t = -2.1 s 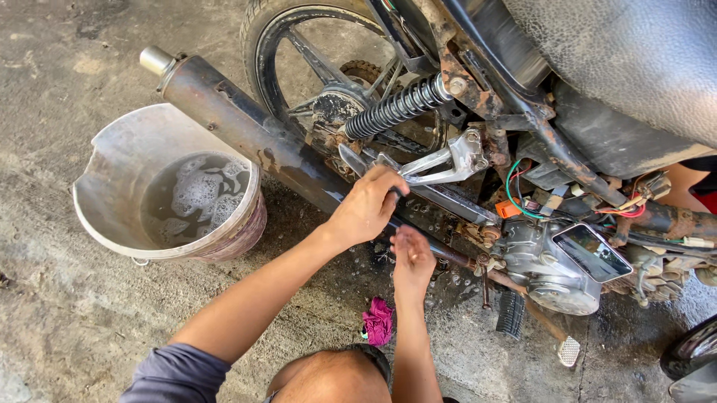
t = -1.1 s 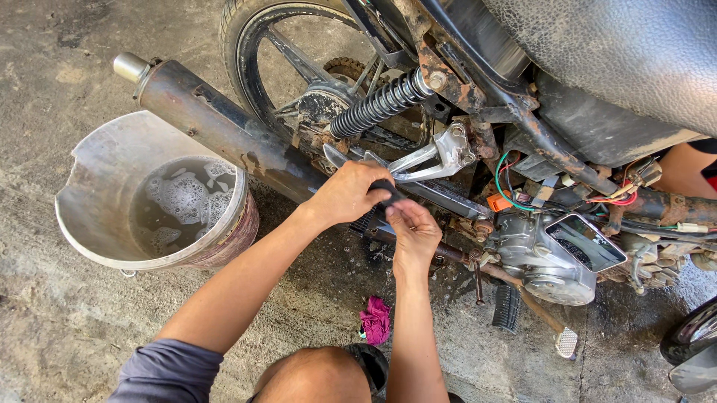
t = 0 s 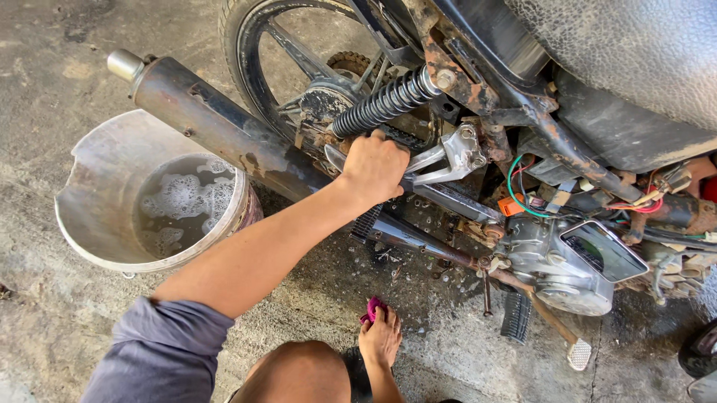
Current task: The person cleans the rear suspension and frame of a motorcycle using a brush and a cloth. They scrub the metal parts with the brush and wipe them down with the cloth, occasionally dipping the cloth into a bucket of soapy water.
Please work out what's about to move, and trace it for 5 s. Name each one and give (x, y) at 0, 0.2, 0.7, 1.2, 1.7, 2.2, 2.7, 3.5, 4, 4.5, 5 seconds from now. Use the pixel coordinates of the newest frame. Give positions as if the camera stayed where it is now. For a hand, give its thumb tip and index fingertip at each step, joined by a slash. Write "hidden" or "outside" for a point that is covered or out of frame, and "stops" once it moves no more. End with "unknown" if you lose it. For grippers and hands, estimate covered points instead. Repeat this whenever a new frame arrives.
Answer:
small dark scrubbing pad: hidden hidden hidden hidden (410, 170) (411, 190) (409, 183) (407, 168) hidden hidden hidden
left hand: (402, 193)/(392, 165) (408, 195)/(384, 168) (402, 185)/(384, 174) (399, 193)/(403, 184) (400, 191)/(412, 188) (414, 194)/(421, 187) (421, 196)/(413, 184) (401, 182)/(403, 179) (396, 180)/(409, 185) (391, 179)/(424, 185) (385, 185)/(412, 186)

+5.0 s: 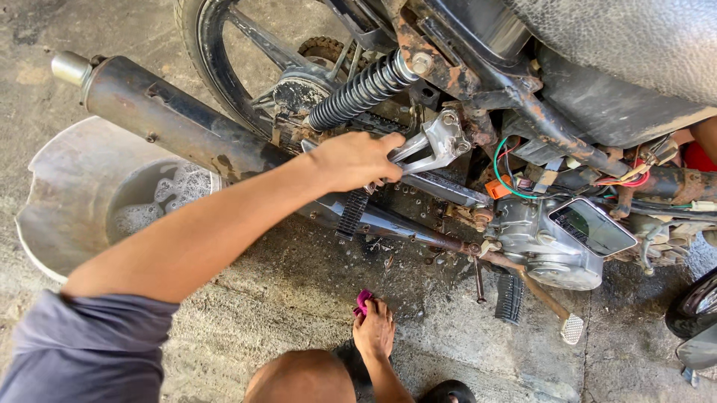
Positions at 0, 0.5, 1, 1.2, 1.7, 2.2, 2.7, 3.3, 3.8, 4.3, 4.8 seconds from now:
magenta cloth: (363, 302) (341, 321) (351, 306) (343, 274) (404, 193) (390, 173) (404, 177) (418, 196) (425, 198) (424, 192) (412, 191)
left hand: (363, 178)/(391, 177) (366, 184)/(388, 177) (379, 187)/(388, 183) (384, 187)/(386, 182) (381, 175)/(381, 175) (383, 177)/(382, 164) (378, 186)/(376, 157) (347, 172)/(368, 154) (380, 185)/(393, 143) (386, 192)/(388, 154) (380, 186)/(390, 148)
right hand: (360, 315)/(367, 304) (344, 325)/(344, 319) (360, 293)/(357, 290) (352, 266)/(353, 261) (425, 180)/(425, 167) (389, 185)/(386, 175) (417, 181)/(413, 167) (430, 193)/(427, 178) (441, 183)/(448, 174) (435, 176)/(446, 167) (432, 171)/(415, 160)

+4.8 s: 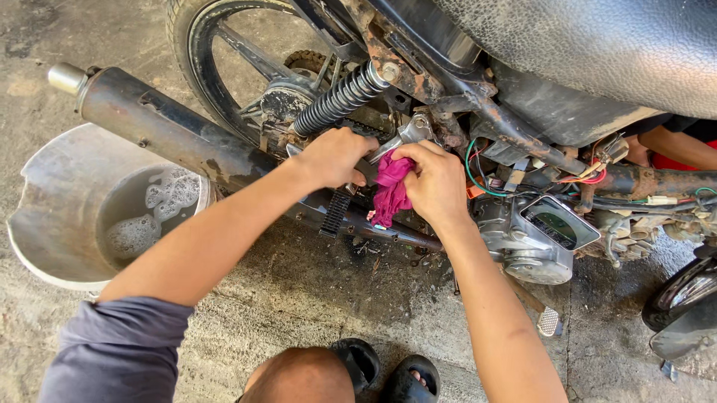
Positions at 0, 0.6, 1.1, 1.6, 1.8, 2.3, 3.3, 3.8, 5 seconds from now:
magenta cloth: (391, 187) (392, 185) (392, 185) (392, 184) (392, 185) (391, 183) (390, 184) (392, 184) (307, 264)
small dark scrubbing pad: hidden hidden hidden (375, 169) hidden hidden hidden (337, 143) (394, 188)
left hand: (362, 185)/(372, 150) (372, 186)/(365, 162) (355, 172)/(358, 169) (364, 184)/(369, 159) (369, 187)/(376, 137) (364, 184)/(359, 156) (364, 188)/(354, 167) (346, 156)/(328, 156) (358, 158)/(355, 153)
right hand: (409, 168)/(392, 158) (404, 163)/(394, 159) (403, 164)/(397, 160) (404, 164)/(399, 160) (403, 163)/(397, 160) (402, 164)/(398, 159) (401, 162)/(395, 159) (403, 162)/(397, 161) (391, 187)/(399, 177)

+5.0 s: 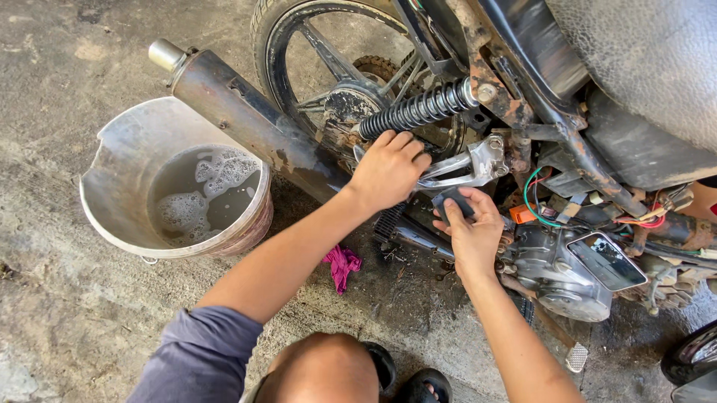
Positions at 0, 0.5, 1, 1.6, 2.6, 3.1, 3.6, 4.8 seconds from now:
small dark scrubbing pad: (451, 203) (441, 191) (440, 192) (451, 195) (434, 182) (427, 175) (425, 178) (460, 159)
left hand: (422, 168)/(420, 163) (414, 171)/(400, 171) (415, 171)/(399, 167) (413, 171)/(397, 164) (399, 150)/(396, 149) (395, 149)/(396, 152) stops
right hand: (450, 201)/(457, 193) (437, 184)/(444, 189) (437, 182)/(441, 188) (449, 185)/(451, 191) (429, 168)/(425, 173) (426, 169)/(426, 170) (421, 172)/(422, 174) (448, 160)/(454, 169)

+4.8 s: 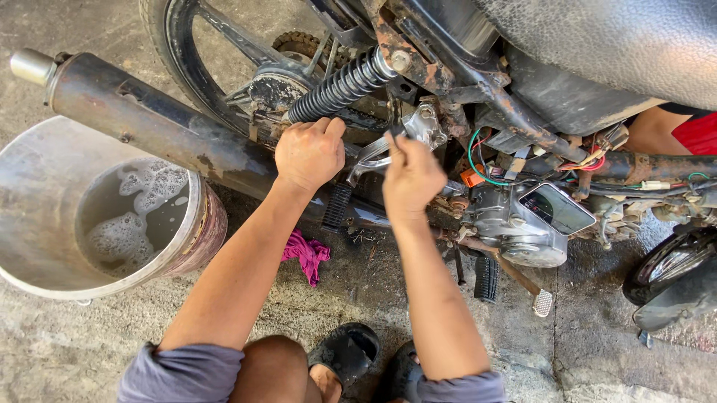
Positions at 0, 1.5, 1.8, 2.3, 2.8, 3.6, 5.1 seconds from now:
small dark scrubbing pad: (397, 134) (350, 145) (350, 147) (342, 141) (343, 143) (346, 153) (345, 154)
left hand: (331, 137)/(332, 141) (328, 130)/(332, 135) (328, 130)/(331, 133) (326, 133)/(336, 126) (328, 136)/(338, 125) (324, 129)/(339, 118) (322, 127)/(338, 118)
right hand: (385, 136)/(392, 145) (350, 171)/(352, 139) (351, 178)/(350, 146) (350, 155)/(347, 130) (348, 163)/(348, 137) (348, 172)/(344, 145) (359, 177)/(350, 150)

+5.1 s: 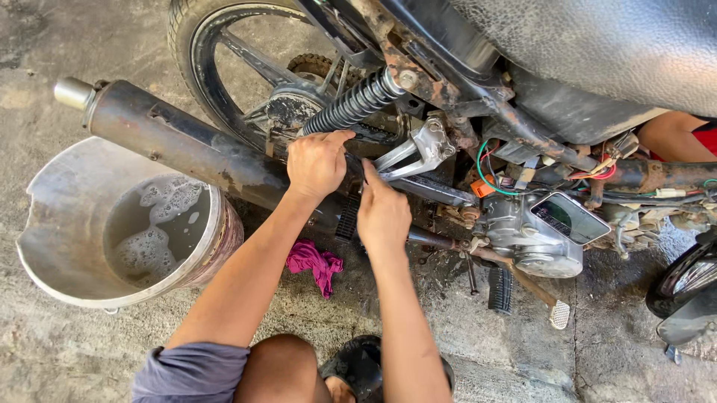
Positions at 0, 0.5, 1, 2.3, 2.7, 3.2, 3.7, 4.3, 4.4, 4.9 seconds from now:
small dark scrubbing pad: (358, 167) (348, 193) (319, 168) hidden hidden hidden hidden hidden hidden hidden
left hand: (337, 142)/(351, 133) (332, 155)/(353, 146) (329, 169)/(331, 166) (361, 165)/(357, 167) (360, 163)/(355, 162) (363, 165)/(358, 166) (362, 173)/(361, 176) (361, 169)/(358, 173) (356, 166)/(353, 171) (362, 171)/(359, 175)
right hand: (373, 189)/(363, 163) (357, 206)/(356, 192) (335, 205)/(331, 192) (336, 216)/(323, 220) (312, 225)/(318, 230) (311, 221)/(309, 223) stops

